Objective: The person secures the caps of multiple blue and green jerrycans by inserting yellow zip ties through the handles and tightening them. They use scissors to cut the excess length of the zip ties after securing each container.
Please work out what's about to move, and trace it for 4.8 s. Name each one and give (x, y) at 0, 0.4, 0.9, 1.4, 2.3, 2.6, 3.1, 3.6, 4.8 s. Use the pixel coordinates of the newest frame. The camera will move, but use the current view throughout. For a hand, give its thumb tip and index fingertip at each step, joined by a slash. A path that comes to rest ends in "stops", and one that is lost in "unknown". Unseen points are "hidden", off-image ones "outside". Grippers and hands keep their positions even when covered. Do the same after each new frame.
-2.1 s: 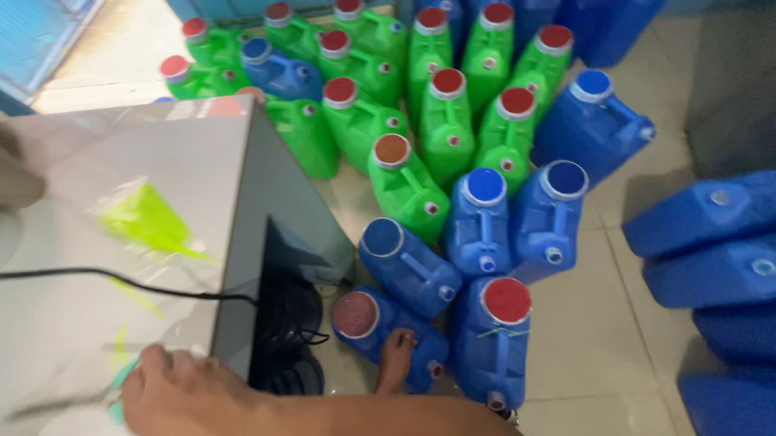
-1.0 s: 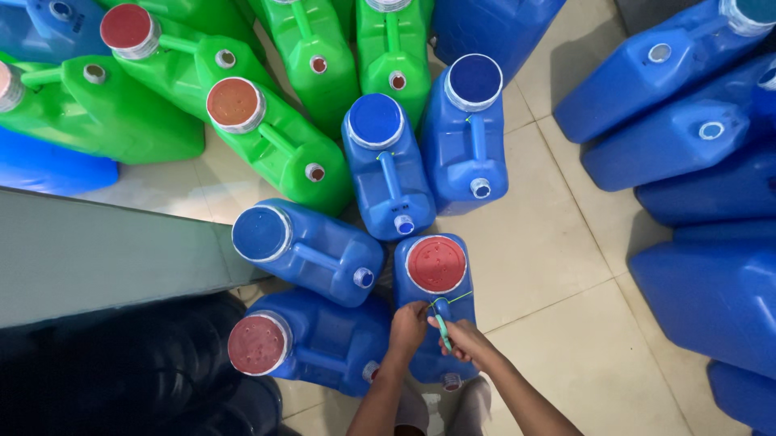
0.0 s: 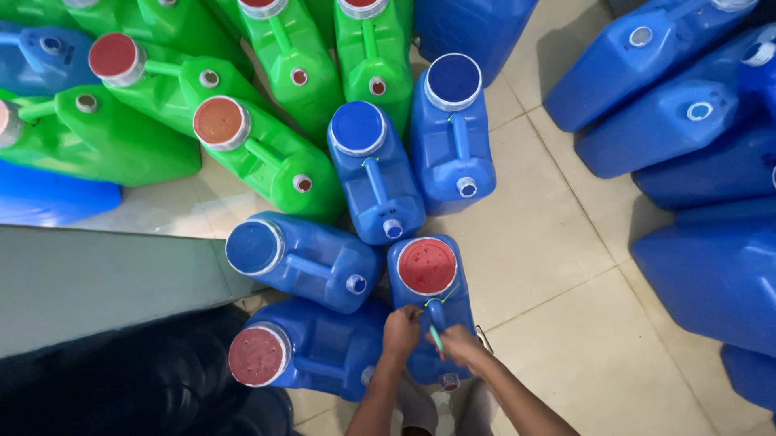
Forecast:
scissors with mint green handles: (435, 337) (464, 336) (461, 335) (476, 332) outside outside stops
yellow zip tie: (439, 300) (459, 283) (442, 284) (420, 286) outside outside stops
left hand: (414, 312)/(419, 308) (448, 296)/(449, 291) (453, 293)/(454, 292) (416, 281)/(414, 283) outside outside outside outside (11, 358)/(34, 348)
right hand: (426, 338)/(440, 352) (458, 344)/(476, 352) (453, 340)/(474, 350) (478, 340)/(484, 341) outside outside outside outside outside

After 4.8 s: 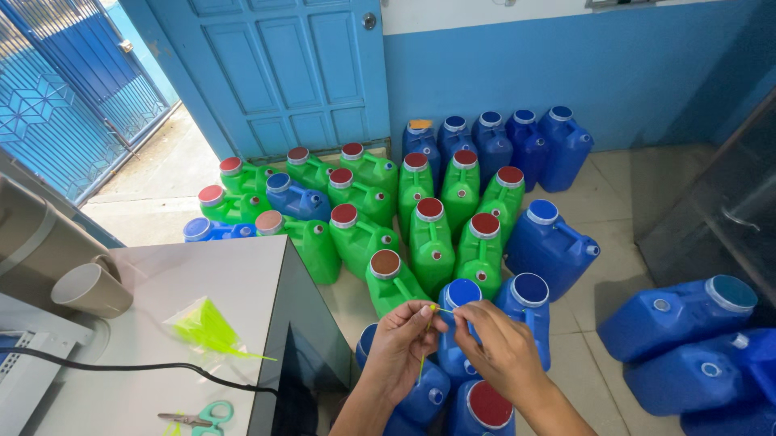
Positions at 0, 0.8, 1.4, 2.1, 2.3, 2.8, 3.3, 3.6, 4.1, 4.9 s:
yellow zip tie: (427, 333) (418, 312) (396, 368) (401, 397) (407, 382) (409, 402) (405, 362) (404, 358) (403, 356) (413, 372)
yellow zip tie: (444, 311) (425, 311) (398, 371) (410, 394) (409, 377) (415, 399) (408, 356) (405, 354) (404, 352) (415, 365)
left hand: (426, 308)/(434, 308) (421, 313)/(429, 317) (392, 377)/(392, 380) (397, 401)/(397, 403) (403, 384)/(405, 384) (410, 409)/(408, 410) (400, 369)/(400, 366) (402, 361)/(399, 356) (401, 360)/(400, 357) (406, 378)/(411, 388)
right hand: (457, 321)/(461, 309) (440, 324)/(436, 312) (426, 348)/(427, 344) (427, 385)/(426, 392) (419, 375)/(416, 381) (426, 383)/(426, 391) (410, 367)/(411, 367) (410, 358)/(409, 355) (409, 355)/(407, 352) (418, 356)/(419, 360)

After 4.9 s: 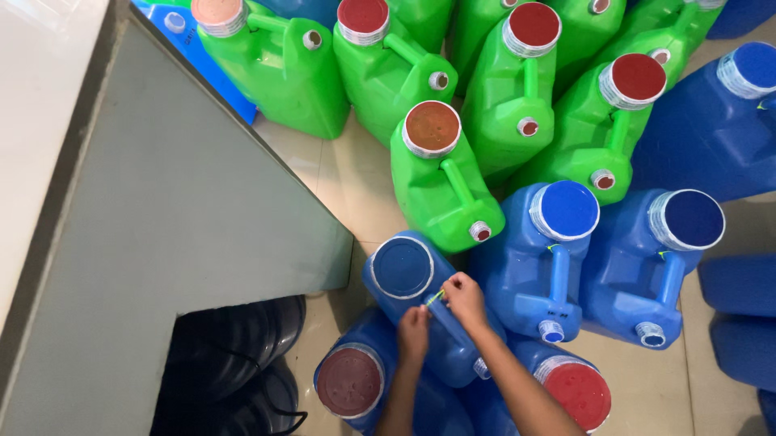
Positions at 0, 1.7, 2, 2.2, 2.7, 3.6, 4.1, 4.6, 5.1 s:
scissors with mint green handles: hidden outside (446, 357) (448, 361) (441, 339) (427, 324) (452, 327) stops
yellow zip tie: (434, 298) (383, 273) (421, 299) (425, 298) (428, 299) (423, 297) (436, 275) (445, 286) (447, 291)
yellow zip tie: (439, 294) (391, 264) (432, 290) (438, 289) (441, 292) (434, 287) (436, 273) hidden hidden
left hand: (422, 306)/(428, 318) (355, 331)/(352, 325) (399, 315)/(400, 306) (411, 310)/(411, 304) (411, 307)/(412, 309) (412, 315)/(415, 313) (434, 296)/(430, 290) (442, 292)/(440, 293) (445, 293)/(444, 293)
right hand: (444, 282)/(445, 286) outside (449, 350)/(445, 346) (443, 358)/(457, 376) (429, 331)/(448, 355) (417, 326)/(442, 342) (446, 330)/(473, 349) (438, 321)/(462, 342) (440, 321)/(465, 342)

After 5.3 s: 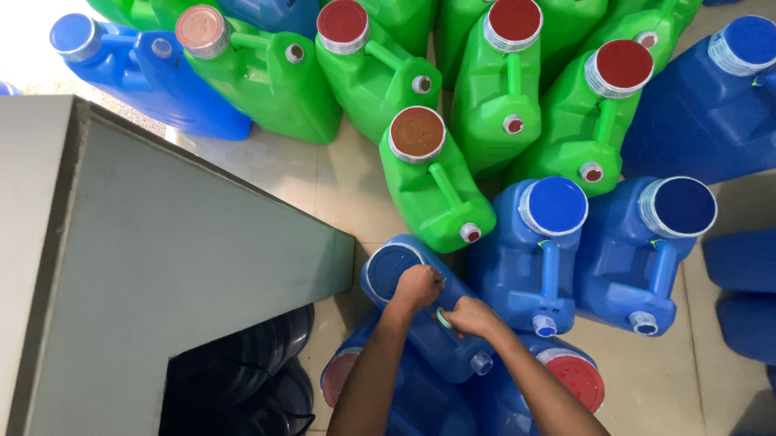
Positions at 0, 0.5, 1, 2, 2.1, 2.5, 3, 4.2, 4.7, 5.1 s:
scissors with mint green handles: (441, 315) (467, 294) outside outside stops
yellow zip tie: hidden (405, 283) outside hidden hidden hidden hidden hidden hidden hidden
yellow zip tie: hidden hidden hidden (47, 378) (72, 366) (96, 343) (60, 350) outside outside outside
left hand: (440, 287)/(438, 286) (404, 276)/(406, 284) outside outside outside outside (115, 428)/(105, 416) outside outside outside
right hand: (436, 317)/(458, 334) (468, 305)/(477, 303) outside (66, 390)/(79, 374) (90, 374)/(104, 363) (105, 341)/(114, 343) (95, 341)/(118, 331) outside outside outside

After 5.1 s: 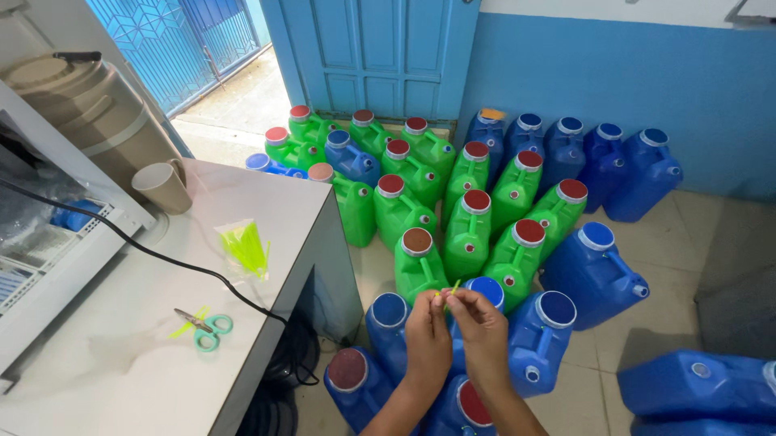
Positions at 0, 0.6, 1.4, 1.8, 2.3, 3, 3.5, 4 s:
yellow zip tie: (449, 292) (460, 315) (445, 334) (406, 377) outside (388, 410) (378, 402) (377, 403)
left hand: (439, 299)/(447, 301) (442, 315)/(450, 316) (432, 332)/(437, 337) (401, 378)/(407, 384) outside (379, 424)/(377, 425) (374, 407)/(375, 403) (375, 407)/(375, 404)
right hand: (455, 300)/(450, 294) (478, 331)/(481, 318) (453, 347)/(455, 333) (417, 384)/(416, 372) outside/(380, 427) (393, 410)/(392, 415) (387, 408)/(382, 398) (385, 408)/(381, 398)

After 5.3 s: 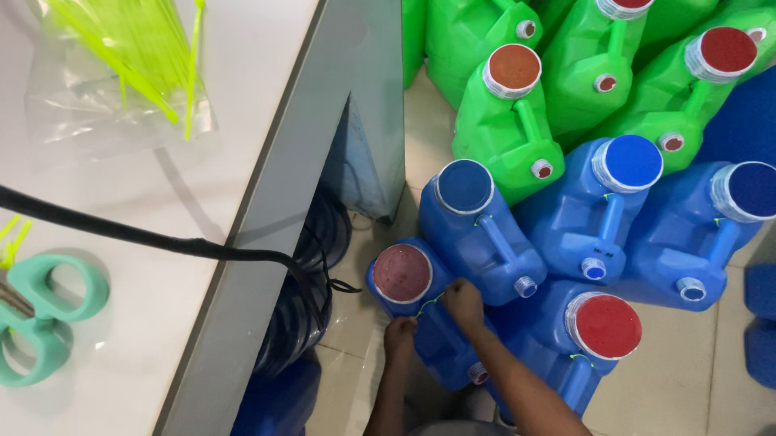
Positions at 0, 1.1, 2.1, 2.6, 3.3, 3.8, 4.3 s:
scissors with mint green handles: (24, 309) outside (441, 356) (433, 342) (480, 347) (486, 342) (462, 339)
yellow zip tie: (428, 304) hidden (433, 308) (434, 306) (427, 306) (438, 303) (449, 300)
left hand: (415, 315)/(417, 319) (386, 323)/(388, 321) (415, 323)/(416, 321) (419, 324)/(421, 324) (422, 313)/(426, 303) (436, 304)/(436, 302) (442, 304)/(440, 302)
right hand: (449, 287)/(450, 292) (115, 279)/(134, 251) (430, 346)/(453, 371) (425, 340)/(447, 357) (464, 342)/(486, 363) (473, 343)/(480, 359) (450, 339)/(463, 356)

